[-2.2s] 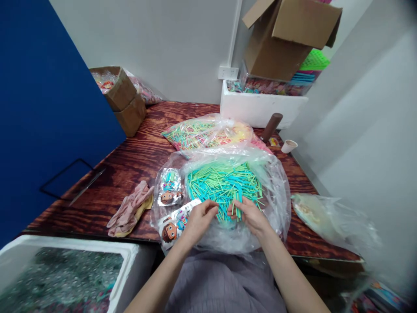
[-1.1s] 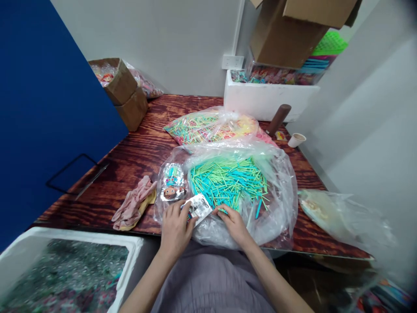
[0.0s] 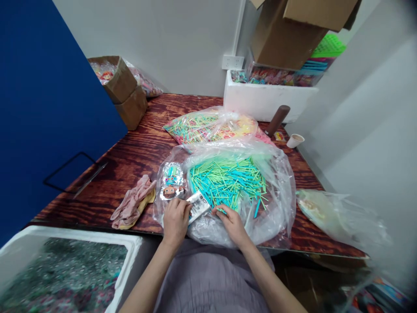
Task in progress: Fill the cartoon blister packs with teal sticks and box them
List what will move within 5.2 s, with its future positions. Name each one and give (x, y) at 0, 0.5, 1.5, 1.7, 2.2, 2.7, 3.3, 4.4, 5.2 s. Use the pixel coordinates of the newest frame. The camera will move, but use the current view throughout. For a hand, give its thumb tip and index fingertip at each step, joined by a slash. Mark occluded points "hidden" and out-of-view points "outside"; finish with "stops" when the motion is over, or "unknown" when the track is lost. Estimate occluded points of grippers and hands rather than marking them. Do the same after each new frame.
cartoon blister pack: (191, 210) (181, 209) (187, 205) (188, 202) (182, 202) (178, 224) (179, 232) (192, 227) (195, 234)
bunch of teal and green sticks: (222, 211) (222, 211) (221, 212) (221, 211) (220, 212) (220, 212) (220, 212) (228, 204) (220, 200)
left hand: (190, 204)/(190, 207) (178, 198)/(181, 197) (190, 197)/(188, 204) (188, 195)/(190, 189) (184, 191)/(184, 197) (186, 201)/(183, 206) (187, 210)/(185, 217) (199, 209)/(203, 213) (205, 212)/(208, 219)
right hand: (217, 212)/(212, 214) (216, 212)/(212, 214) (216, 212)/(212, 215) (216, 212)/(212, 215) (216, 212)/(211, 215) (216, 212)/(211, 215) (216, 213)/(211, 215) (222, 203)/(217, 207) (218, 192)/(216, 194)

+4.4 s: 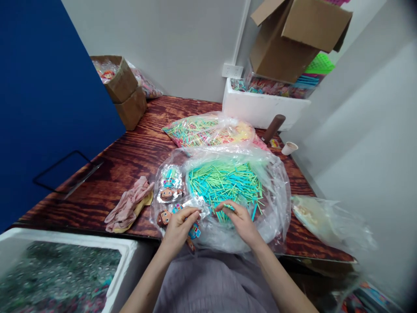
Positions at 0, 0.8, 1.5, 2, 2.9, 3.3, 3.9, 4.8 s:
cartoon blister pack: (193, 230) (198, 237) (193, 241) (169, 183) (171, 181) (170, 184) stops
cartoon blister pack: (180, 211) (180, 211) (180, 211) (180, 211) (180, 211) (180, 211) (180, 211) (191, 211)
bunch of teal and green sticks: (227, 208) (221, 204) (199, 232) hidden hidden hidden hidden hidden
bunch of teal and green sticks: hidden hidden hidden hidden hidden (226, 187) (223, 210) (226, 207)
left hand: (199, 213)/(202, 216) (205, 215)/(208, 223) (202, 221)/(206, 218) (170, 168)/(169, 172) (168, 183)/(168, 180) (188, 193)/(190, 189) (205, 206)/(208, 194) (188, 201)/(189, 206)
right hand: (222, 207)/(217, 211) (220, 196)/(217, 198) (202, 221)/(197, 221) (208, 170)/(205, 171) (218, 171)/(218, 173) (223, 182)/(224, 188) (219, 211)/(216, 214) (224, 205)/(221, 207)

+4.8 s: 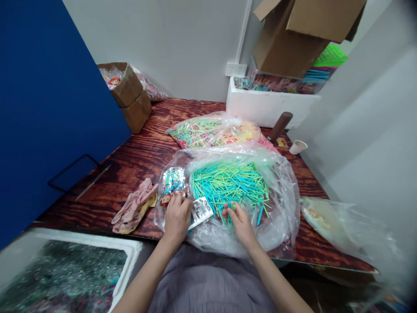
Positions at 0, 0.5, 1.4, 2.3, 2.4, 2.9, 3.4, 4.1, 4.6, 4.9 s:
cartoon blister pack: (193, 214) (188, 213) (181, 230) (192, 240) (191, 241) (190, 243) (194, 243) (200, 243) stops
bunch of teal and green sticks: (229, 210) (219, 204) (227, 213) (233, 230) (232, 229) (232, 228) (232, 230) (237, 201) (216, 212) (208, 227)
left hand: (191, 203)/(192, 208) (189, 206)/(190, 211) (186, 210)/(188, 215) (199, 216)/(198, 220) (198, 216)/(198, 220) (197, 219)/(199, 220) (200, 221)/(202, 222) (208, 222)/(210, 229) (204, 223)/(208, 228) (205, 222)/(209, 220)
right hand: (227, 207)/(225, 209) (219, 200)/(217, 202) (223, 206)/(224, 207) (226, 228)/(221, 230) (226, 228)/(221, 230) (225, 228)/(221, 230) (226, 230)/(219, 231) (236, 197)/(234, 196) (211, 213)/(208, 207) (215, 211)/(209, 207)

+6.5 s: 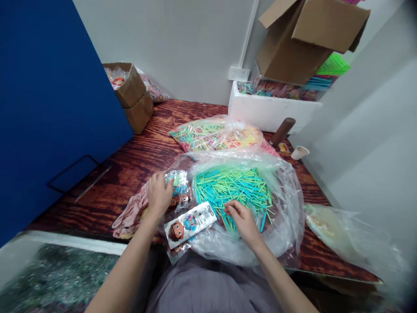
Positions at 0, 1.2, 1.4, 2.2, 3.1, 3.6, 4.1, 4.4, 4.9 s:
bunch of teal and green sticks: hidden hidden hidden (233, 217) (241, 224) (233, 221) (225, 211) (225, 218) (227, 225)
left hand: (172, 180)/(169, 173) (191, 235)/(194, 229) (191, 235)/(194, 230) (192, 235)/(192, 231) (202, 232)/(203, 220) (228, 195)/(228, 193) (223, 208)/(222, 192) (224, 225)/(227, 206) (196, 222)/(194, 211)
right hand: (228, 205)/(224, 208) (212, 203)/(210, 200) (211, 203)/(209, 201) (232, 215)/(230, 217) (233, 213)/(236, 217) (228, 218)/(227, 216) (221, 214)/(219, 213) (221, 222)/(215, 219) (224, 226)/(218, 228)

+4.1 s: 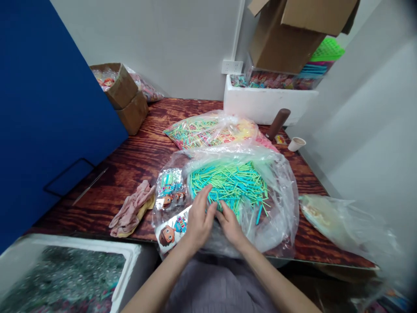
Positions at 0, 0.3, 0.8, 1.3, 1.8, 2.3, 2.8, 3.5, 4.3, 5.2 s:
cartoon blister pack: (179, 227) (179, 227) (179, 227) (187, 217) (179, 220) (172, 224) (176, 229) (199, 240) (199, 239) hidden
bunch of teal and green sticks: (218, 206) (218, 212) (221, 219) (221, 220) (221, 221) (222, 221) (222, 220) (227, 194) (208, 226) hidden
left hand: (215, 203)/(214, 187) (217, 220)/(219, 200) (191, 218)/(189, 207) (189, 214)/(190, 220) (182, 210)/(186, 208) (179, 209)/(179, 210) (181, 211)/(186, 210) (202, 225)/(209, 220) (205, 223)/(208, 216) unknown
right hand: (215, 209)/(213, 207) (214, 216)/(209, 214) (218, 221)/(212, 222) (217, 221)/(212, 223) (218, 221)/(212, 223) (217, 221)/(212, 223) (217, 221)/(212, 222) (229, 186)/(225, 191) (212, 218)/(210, 223) (215, 199)/(210, 201)

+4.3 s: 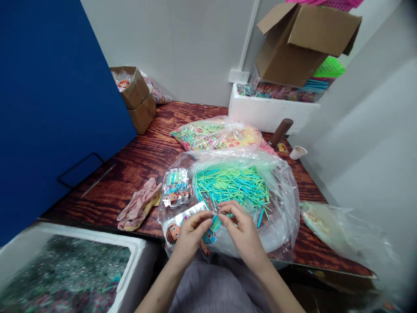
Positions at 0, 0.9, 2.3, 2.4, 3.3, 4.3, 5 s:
cartoon blister pack: (209, 232) hidden (177, 186) stops
cartoon blister pack: (185, 218) (185, 218) (185, 218) (185, 218) (185, 218) (185, 218) (200, 218)
right hand: (221, 215)/(219, 219) (221, 199)/(216, 201) (216, 171)/(215, 172) (218, 172)/(216, 174) (228, 171)/(227, 173) (218, 202)/(214, 207) (221, 219)/(217, 220)

